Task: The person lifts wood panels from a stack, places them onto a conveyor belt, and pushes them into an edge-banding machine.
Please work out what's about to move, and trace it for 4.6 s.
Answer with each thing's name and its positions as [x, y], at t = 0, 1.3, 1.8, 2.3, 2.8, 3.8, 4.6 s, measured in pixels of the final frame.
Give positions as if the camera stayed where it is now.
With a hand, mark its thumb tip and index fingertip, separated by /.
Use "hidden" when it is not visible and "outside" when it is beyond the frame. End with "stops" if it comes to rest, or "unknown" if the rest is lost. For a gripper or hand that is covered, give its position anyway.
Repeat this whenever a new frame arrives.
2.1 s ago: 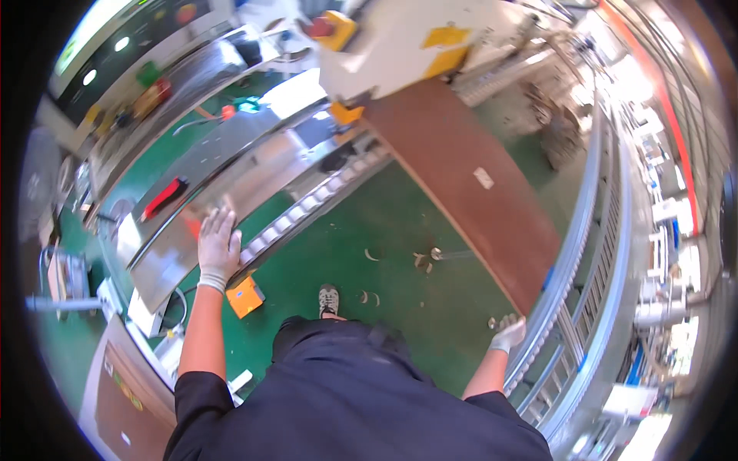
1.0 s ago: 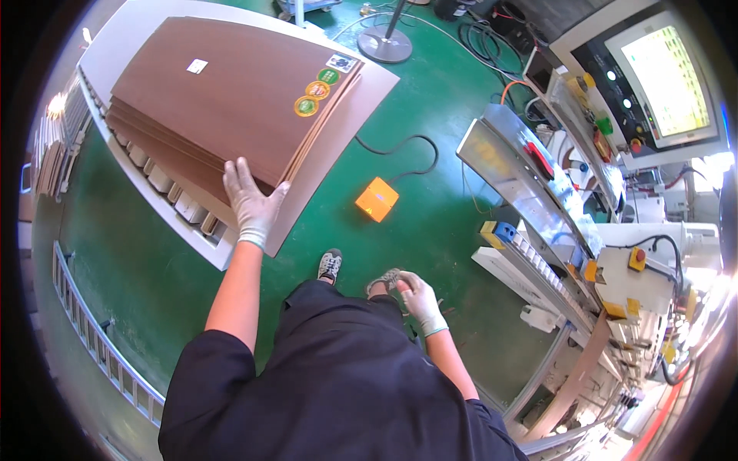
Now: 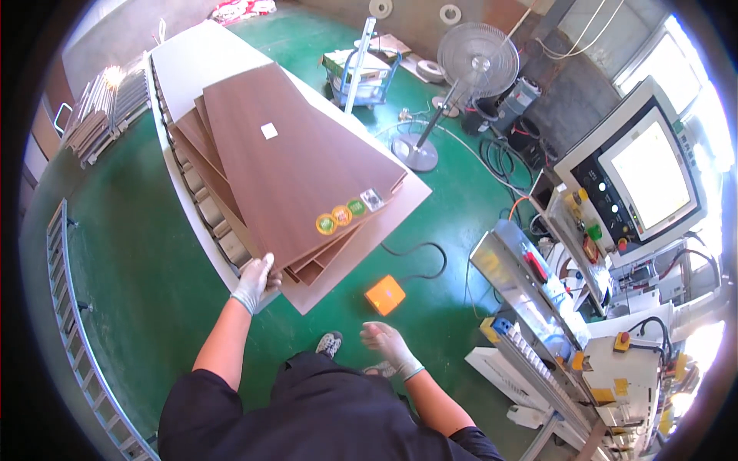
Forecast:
brown wood panel with round stickers: [283, 148] [504, 334] [512, 407] [526, 418] [527, 421] [575, 403] [593, 434]
left hand: [270, 254]/[273, 268] [366, 317]/[371, 319] [440, 366]/[437, 365] [518, 299]/[519, 292] [525, 291]/[522, 282] [546, 339]/[557, 322] [541, 327]/[542, 326]
right hand: [371, 326]/[364, 326] [486, 459]/[472, 459] outside outside outside outside outside

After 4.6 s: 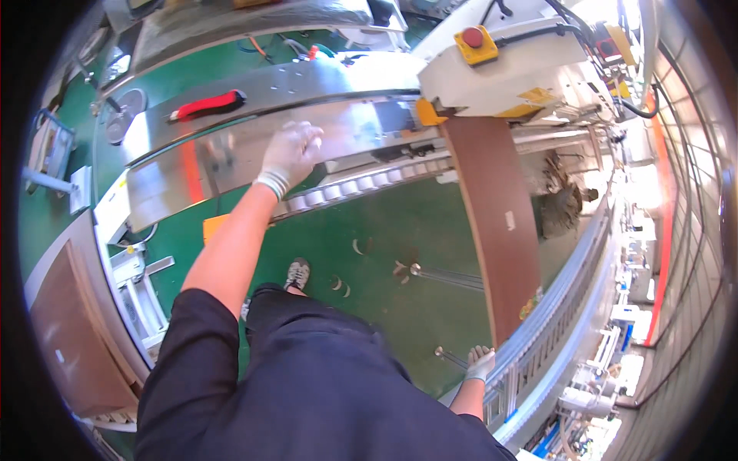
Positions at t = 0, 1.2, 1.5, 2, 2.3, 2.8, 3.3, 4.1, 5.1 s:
brown wood panel with white label: [69, 352] hidden [92, 407] [105, 405] [139, 379] [251, 393] [325, 330] [391, 309] [478, 229]
left hand: [318, 140]/[320, 136] [150, 385]/[163, 381] [165, 400]/[168, 382] [133, 406]/[133, 392] [155, 384]/[158, 371] [219, 331]/[228, 318] [217, 235]/[208, 225] [238, 149]/[236, 128] [359, 159]/[352, 116]
right hand: [491, 346]/[481, 344] [172, 356]/[176, 350] [184, 336]/[185, 333] [261, 297]/[262, 308] [395, 317]/[385, 325] [411, 419]/[403, 407] [389, 432]/[378, 422] [408, 410]/[413, 408] [477, 358]/[472, 361]

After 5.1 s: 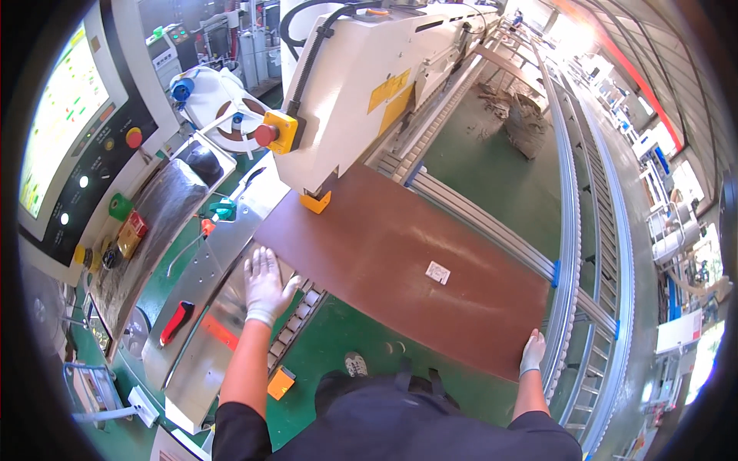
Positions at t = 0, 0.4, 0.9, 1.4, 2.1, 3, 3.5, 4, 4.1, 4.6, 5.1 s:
brown wood panel with white label: [421, 259] [461, 241] [528, 229] stops
left hand: [295, 278]/[265, 250] [290, 260]/[272, 240] [273, 318]/[258, 296] outside outside outside outside outside outside outside outside
right hand: [534, 329]/[534, 332] [530, 312]/[541, 312] [415, 350]/[414, 345] [366, 369]/[369, 364] [339, 441]/[337, 435] outside outside outside outside outside [420, 407]/[427, 417]

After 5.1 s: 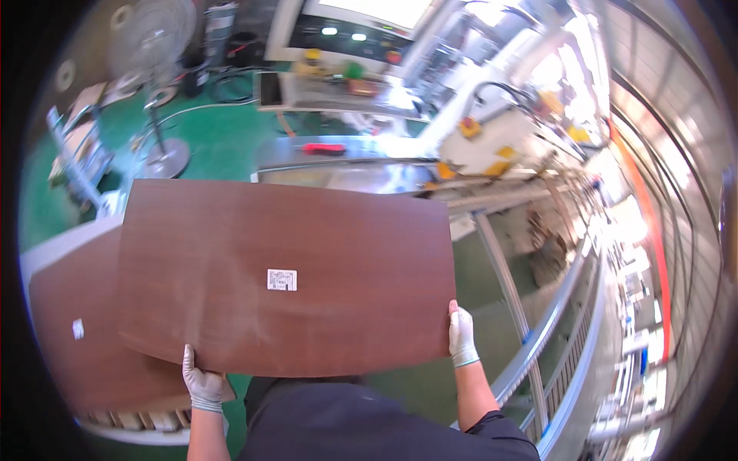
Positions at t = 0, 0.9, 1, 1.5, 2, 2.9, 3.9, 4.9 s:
brown wood panel with white label: [286, 277] [406, 290] [394, 298] [425, 283] [443, 256] [476, 253] [560, 211] [560, 211]
brown wood panel with white label: [78, 328] [78, 328] [78, 328] [78, 328] [78, 328] [78, 328] [78, 328] [110, 345]
left hand: [187, 347]/[197, 334] [329, 261]/[325, 267] [318, 245]/[302, 249] [322, 181]/[311, 175] [346, 190]/[347, 170] [402, 185]/[397, 168] [238, 311]/[235, 306] [224, 366]/[239, 365]
right hand: [454, 304]/[449, 321] [427, 429]/[418, 427] [430, 427]/[417, 428] [449, 418]/[433, 426] [467, 396]/[450, 402] [505, 353]/[504, 365] [370, 305]/[369, 304] [268, 318]/[265, 320]

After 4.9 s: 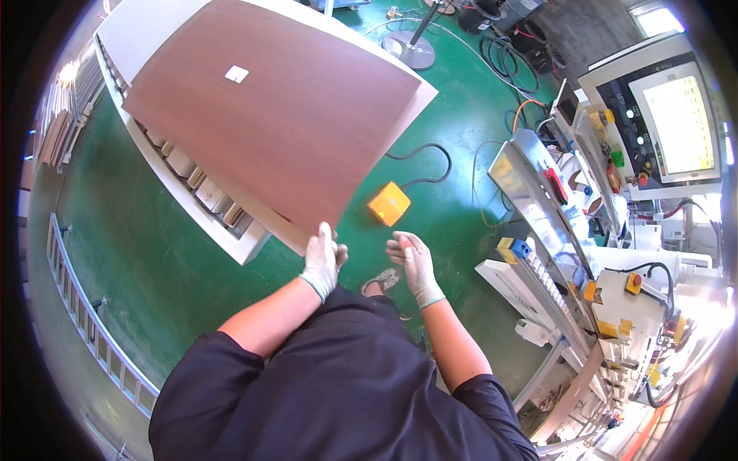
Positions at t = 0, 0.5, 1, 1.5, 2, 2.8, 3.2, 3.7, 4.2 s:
brown wood panel with white label: [259, 101] [283, 134] [307, 217] [350, 272] [415, 270] [490, 326] [508, 330] [576, 303] [603, 296]
left hand: [322, 224]/[333, 237] [329, 273]/[330, 280] [216, 207]/[200, 184] [189, 185]/[190, 181] [272, 119]/[277, 102] [525, 182]/[523, 169] [536, 200]/[535, 183] [521, 210]/[534, 203] [528, 222]/[543, 209]
right hand: [402, 237]/[394, 235] [381, 249]/[382, 244] [406, 345]/[405, 337] [437, 380]/[429, 382] [439, 405]/[424, 408] [355, 419]/[351, 409] [351, 417]/[342, 405] [386, 441]/[367, 436] [409, 445]/[387, 446]

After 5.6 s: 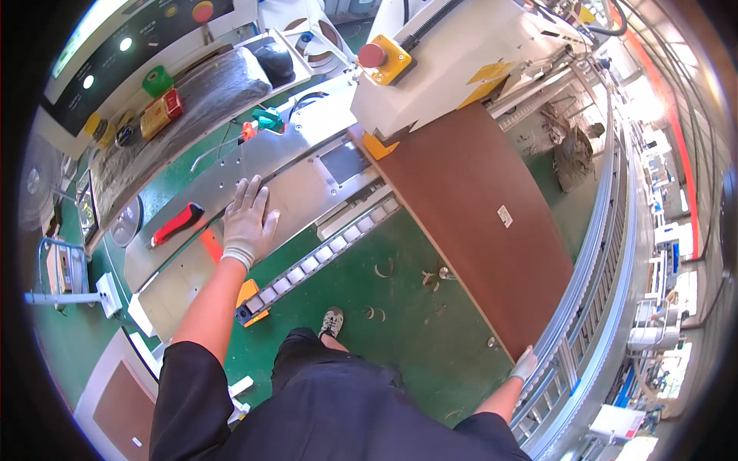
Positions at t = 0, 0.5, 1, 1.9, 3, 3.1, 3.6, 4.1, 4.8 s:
brown wood panel with white label: [490, 217] [579, 119] stops
brown wood panel with white label: [127, 421] [127, 421] [147, 454] outside [283, 447] [292, 440] [331, 410] [334, 389] [300, 382]
left hand: [273, 213]/[262, 188] [267, 259]/[254, 237] [216, 446]/[195, 441] outside/[249, 460] outside outside/[216, 449] [197, 365]/[202, 350] [211, 335]/[220, 331] [186, 286]/[172, 275]
right hand: [526, 346]/[523, 354] [341, 354]/[344, 346] [363, 362]/[368, 363] [243, 432]/[246, 425] [418, 390]/[411, 393] [439, 390]/[428, 393] [452, 415]/[443, 405] [432, 427]/[422, 423] [456, 434]/[456, 432]

